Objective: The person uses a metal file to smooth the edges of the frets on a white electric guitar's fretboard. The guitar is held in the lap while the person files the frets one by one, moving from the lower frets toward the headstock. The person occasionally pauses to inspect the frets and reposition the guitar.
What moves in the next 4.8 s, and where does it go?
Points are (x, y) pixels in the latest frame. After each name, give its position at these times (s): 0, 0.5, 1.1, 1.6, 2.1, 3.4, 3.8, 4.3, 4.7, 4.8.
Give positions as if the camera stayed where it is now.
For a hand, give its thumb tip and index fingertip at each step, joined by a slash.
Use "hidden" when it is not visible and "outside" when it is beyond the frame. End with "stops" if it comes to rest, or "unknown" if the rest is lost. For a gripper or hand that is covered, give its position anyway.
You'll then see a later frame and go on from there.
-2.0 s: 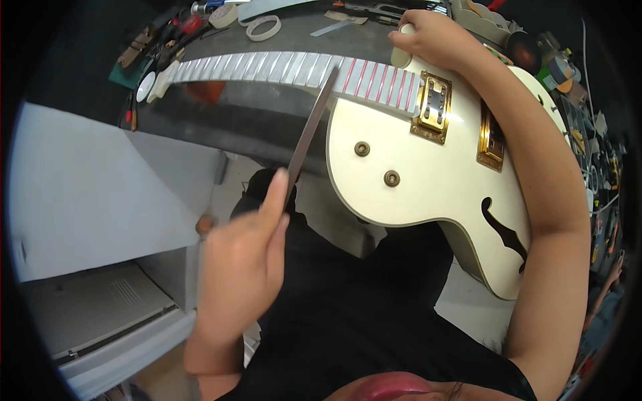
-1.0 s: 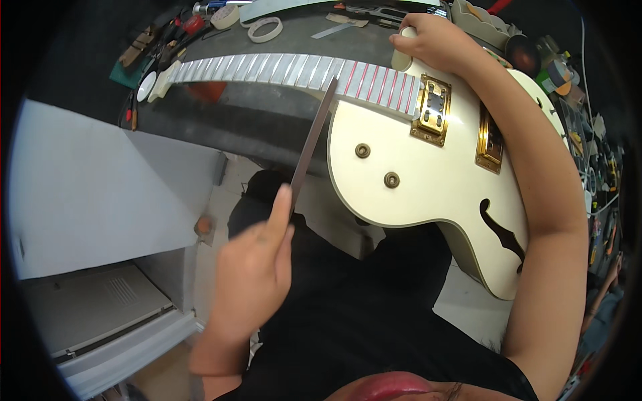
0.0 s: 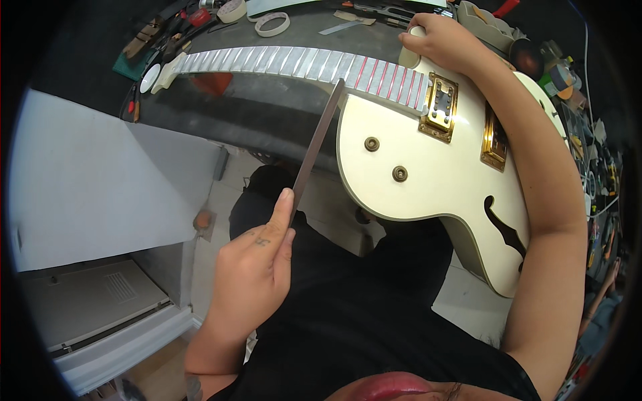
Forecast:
metal fret file: (310, 159) (320, 142) (308, 179) (293, 184) (271, 163) (258, 174) (310, 152) (331, 96) (322, 148) (321, 141)
white electric guitar: (434, 148) (434, 149) (429, 148) (440, 143) (447, 162) (426, 149) (413, 143) (400, 142) stops
left hand: (287, 233)/(290, 184) (303, 204)/(309, 154) (288, 245)/(289, 200) (283, 256)/(271, 217) (276, 198)/(272, 180) (253, 214)/(248, 194) (285, 230)/(292, 187) (309, 165)/(320, 112) (299, 226)/(312, 176) (301, 215)/(314, 165)

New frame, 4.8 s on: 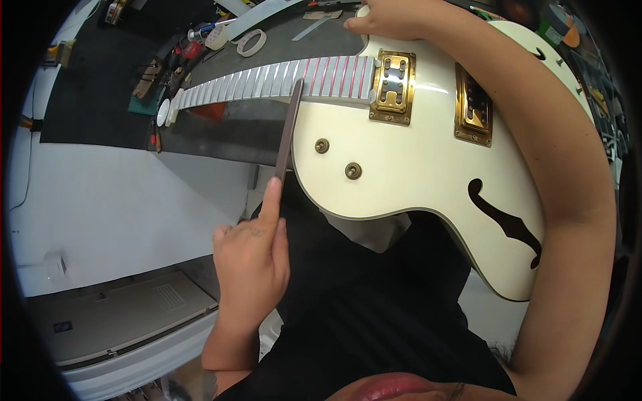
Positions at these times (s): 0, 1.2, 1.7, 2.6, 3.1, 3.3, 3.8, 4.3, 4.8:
metal fret file: (284, 150) (295, 72) (289, 83) (286, 153) (285, 162) (290, 77) (289, 79) (294, 78) (285, 90)
left hand: (279, 220)/(278, 175) (287, 123)/(286, 87) (282, 133)/(279, 93) (277, 206)/(274, 161) (277, 214)/(273, 171) (287, 112)/(284, 81) (283, 116)/(282, 84) (283, 116)/(279, 85) (279, 129)/(276, 95)

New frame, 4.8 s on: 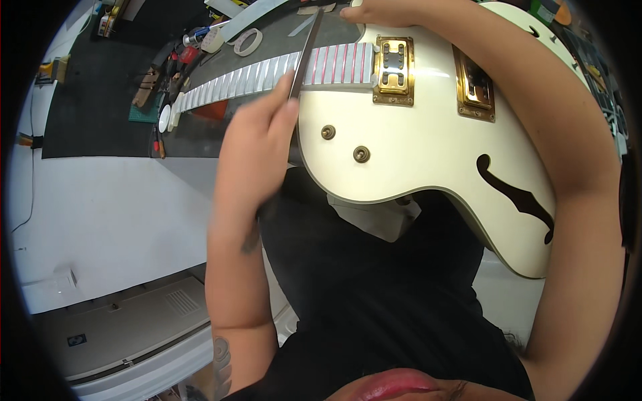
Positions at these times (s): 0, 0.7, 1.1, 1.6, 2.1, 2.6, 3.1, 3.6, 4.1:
metal fret file: (299, 77) (311, 94) (309, 59) (309, 65) (307, 61) (304, 96) (299, 144) (310, 105) (310, 96)
white electric guitar: (393, 112) (411, 110) (399, 112) (398, 113) (399, 110) (405, 112) (400, 117) (412, 110) (406, 113)
left hand: (295, 114)/(290, 82) (297, 152)/(295, 110) (299, 112)/(297, 75) (298, 128)/(297, 83) (298, 116)/(295, 73) (296, 155)/(295, 111) (298, 196)/(294, 153) (300, 173)/(293, 133) (302, 156)/(295, 115)

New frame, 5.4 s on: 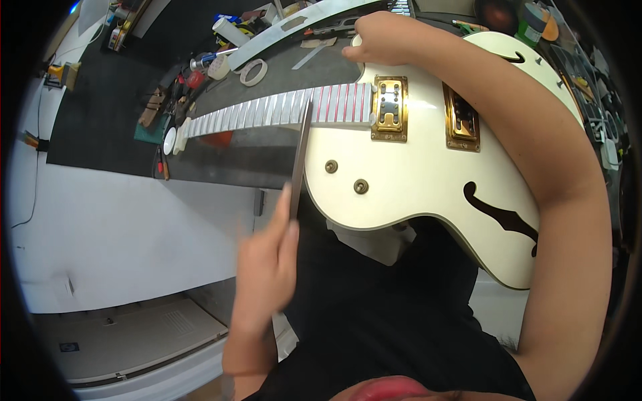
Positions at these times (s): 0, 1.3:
metal fret file: (299, 168) (271, 192)
white electric guitar: (389, 148) (430, 171)
left hand: (293, 223)/(287, 184) (300, 225)/(277, 204)
right hand: (349, 51)/(373, 40) (362, 54)/(382, 40)

